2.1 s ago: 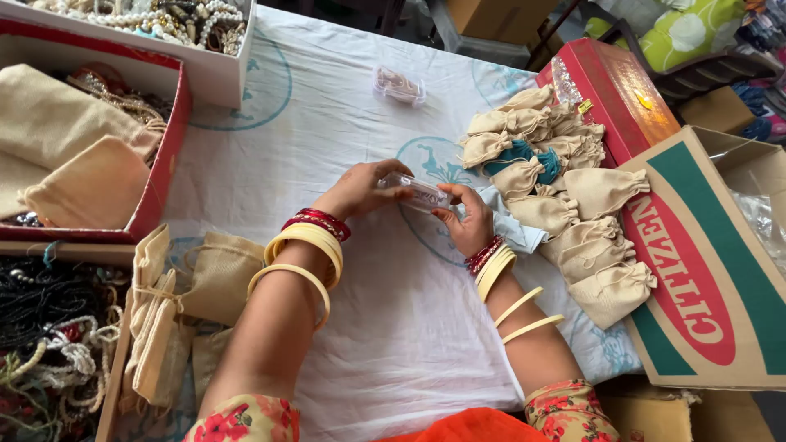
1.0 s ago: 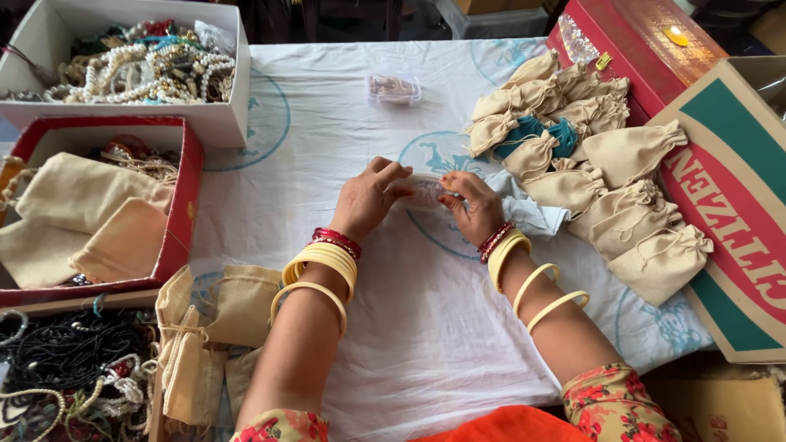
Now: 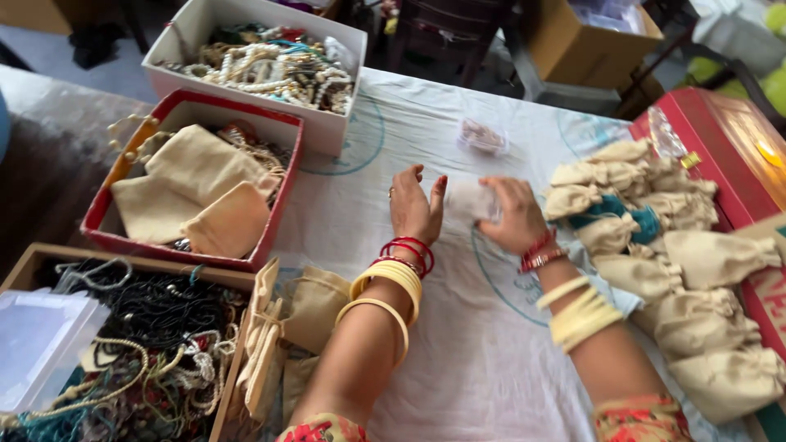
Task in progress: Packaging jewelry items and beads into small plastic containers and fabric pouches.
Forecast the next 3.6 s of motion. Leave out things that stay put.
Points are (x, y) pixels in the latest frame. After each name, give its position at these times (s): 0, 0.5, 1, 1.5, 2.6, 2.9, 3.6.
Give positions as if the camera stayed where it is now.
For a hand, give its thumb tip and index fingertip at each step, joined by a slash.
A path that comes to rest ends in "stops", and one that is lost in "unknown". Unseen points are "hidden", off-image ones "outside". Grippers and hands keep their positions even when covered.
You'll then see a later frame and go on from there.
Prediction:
small clear container of white beads: (472, 201) (427, 127) (428, 129) (415, 128) (360, 113) (388, 106) (388, 106)
small clear container of reddish-brown beads: (481, 136) (481, 136) (470, 134) hidden (421, 123) (441, 116) (441, 116)
left hand: (444, 180)/(420, 167) (440, 181)/(413, 169) (444, 191)/(417, 176) (440, 198)/(417, 178) (397, 167)/(384, 162) (394, 168)/(383, 163) (455, 242)/(452, 227)
right hand: (479, 221)/(482, 182) (439, 151)/(432, 120) (459, 135)/(480, 110) (423, 155)/(425, 123) (369, 135)/(375, 108) (390, 210)/(388, 189) outside

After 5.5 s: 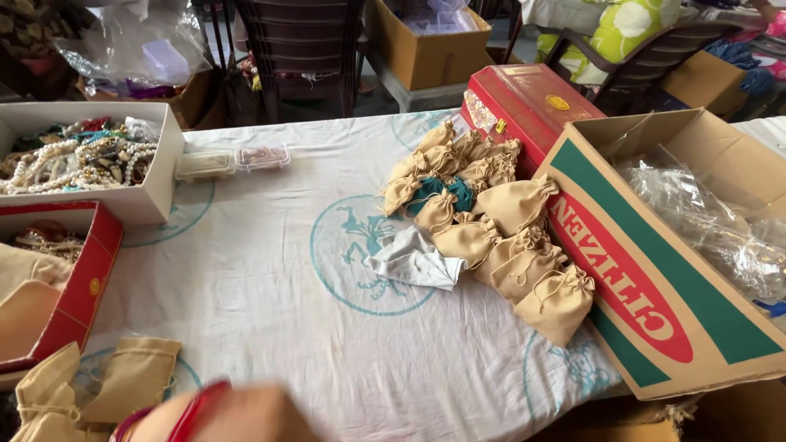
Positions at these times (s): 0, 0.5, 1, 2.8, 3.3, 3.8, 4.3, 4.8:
empty clear hinged container: hidden hidden (773, 400) (431, 276) (334, 239) (333, 235) (342, 235) (339, 230)
stack of empty clear containers: hidden hidden hidden hidden hidden hidden (515, 256) (542, 268)
right hand: (722, 378)/(735, 357) outside (720, 441)/(741, 440) unknown

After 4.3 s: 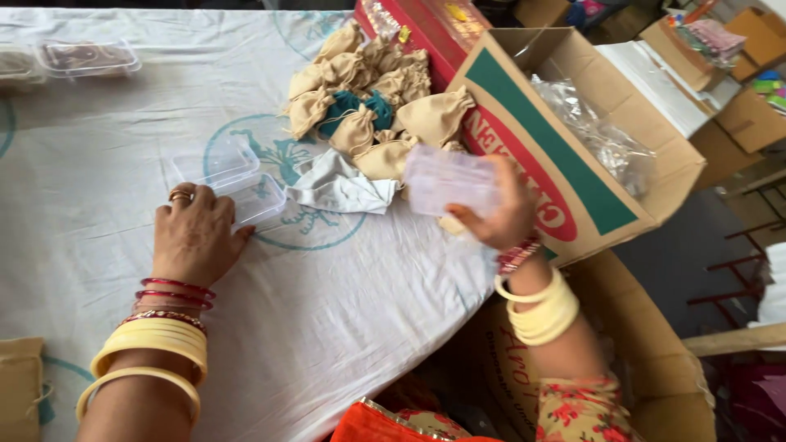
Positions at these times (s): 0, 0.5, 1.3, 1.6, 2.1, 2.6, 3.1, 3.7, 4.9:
empty clear hinged container: (233, 182) (228, 176) (237, 186) (236, 191) (233, 204) (256, 201) (249, 203) (257, 194) (235, 186)
stack of empty clear containers: (452, 183) (466, 190) (455, 223) stops
pale blue wiping cloth: (340, 187) (340, 187) (348, 188) (322, 180) (235, 197) (271, 198) (248, 203) (246, 195) (218, 179)
left hand: (252, 228)/(224, 215) (251, 223)/(222, 216) (248, 229)/(203, 191) (237, 224)/(201, 190) (254, 234)/(220, 170) (261, 241)/(237, 177) (260, 240)/(242, 178) (263, 238)/(243, 178) (224, 182)/(248, 174)
right hand: (449, 203)/(490, 157) (464, 208)/(496, 172) (327, 238)/(306, 206) (337, 177)/(315, 169) (248, 198)/(248, 192) (275, 204)/(274, 194) (267, 214)/(259, 217) (258, 208)/(254, 209) (237, 179)/(230, 162)

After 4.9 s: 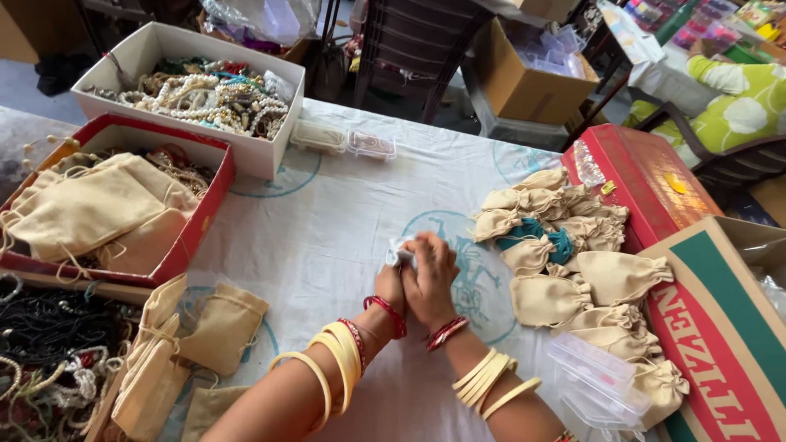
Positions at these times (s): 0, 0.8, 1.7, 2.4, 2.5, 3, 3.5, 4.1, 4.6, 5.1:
empty clear hinged container: (403, 260) (406, 266) (415, 276) (423, 255) (419, 265) (419, 271) (421, 276) (423, 278) (424, 276) (412, 283)
pale blue wiping cloth: (398, 252) (396, 245) (415, 244) (451, 282) (456, 272) (434, 246) (439, 260) (437, 261) (447, 272) (409, 280)
left hand: (395, 254)/(414, 254) (401, 259)/(411, 262) (404, 260)/(402, 257) (422, 267)/(405, 246) (409, 250)/(400, 249) (419, 306)/(407, 233) (409, 313)/(410, 230) (408, 310)/(416, 236) (409, 310)/(420, 253) (407, 310)/(416, 257)
right hand: (410, 256)/(411, 243) (403, 247)/(402, 236) (420, 243)/(419, 238) (457, 262)/(443, 246) (465, 256)/(451, 241) (437, 259)/(418, 245) (443, 260)/(431, 257) (439, 263)/(431, 257) (443, 273)/(437, 267) (413, 279)/(411, 271)

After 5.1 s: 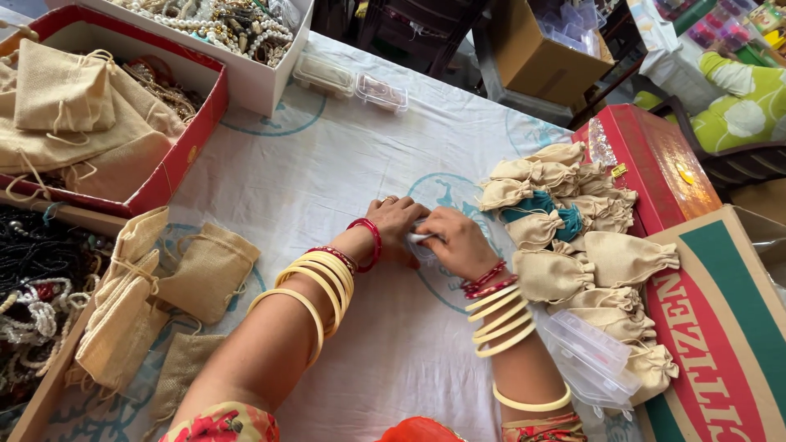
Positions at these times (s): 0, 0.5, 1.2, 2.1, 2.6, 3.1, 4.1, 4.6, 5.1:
empty clear hinged container: (421, 243) (427, 240) (423, 240) (416, 249) (441, 238) (418, 216) (414, 207) (426, 206) (431, 212)
pale blue wiping cloth: (420, 238) (439, 221) (435, 219) (419, 236) (488, 231) (471, 240) (423, 201) (403, 218) (416, 223)
left hand: (413, 269)/(427, 217) (416, 270)/(429, 216) (414, 271)/(425, 217) (411, 271)/(423, 219) (423, 274)/(436, 200) (414, 188)/(406, 182) (394, 173)/(428, 163) (386, 177)/(443, 175) (401, 187)/(448, 184)
right hand: (425, 238)/(423, 230) (444, 222)/(442, 218) (437, 222)/(436, 218) (423, 233)/(423, 227) (503, 207)/(499, 197) (482, 208)/(480, 203) (419, 214)/(427, 190) (410, 225)/(417, 210) (413, 224)/(419, 213)

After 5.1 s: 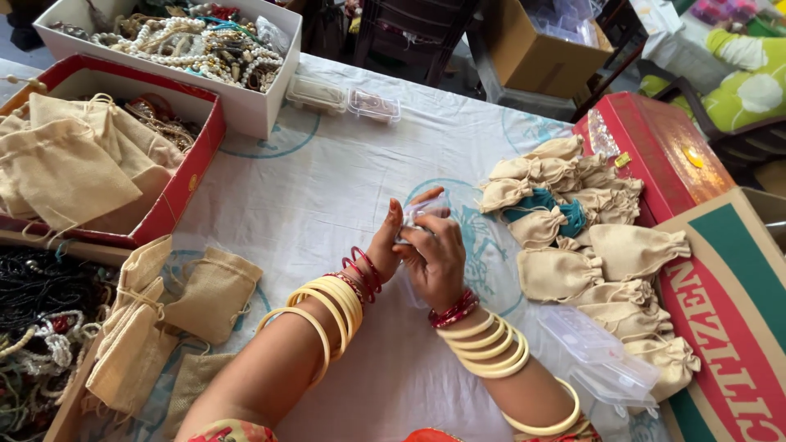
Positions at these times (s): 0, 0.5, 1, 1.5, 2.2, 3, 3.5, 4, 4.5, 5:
empty clear hinged container: (424, 221) (408, 224) (412, 223) (431, 238) (400, 219) (429, 234) (440, 242) (440, 250) (434, 232) (438, 234)
pale blue wiping cloth: (408, 233) (398, 230) (425, 215) (453, 222) (403, 249) hidden hidden (445, 280) (462, 270) hidden
left hand: (389, 200)/(439, 192) (366, 194)/(421, 183) (386, 208)/(428, 180) (424, 232)/(444, 189) (380, 192)/(401, 166) (458, 249)/(440, 180) (467, 261)/(454, 192) (464, 260)/(454, 193) (448, 247)/(445, 186) (460, 256)/(456, 192)
right hand: (405, 235)/(410, 223) (400, 237)/(401, 232) (423, 219)/(428, 218) (439, 214)/(446, 212) (407, 255)/(406, 251) (418, 271)/(419, 263) (430, 231)/(433, 226) (429, 261)/(427, 252) (445, 250)/(439, 250) (430, 237)/(435, 232)

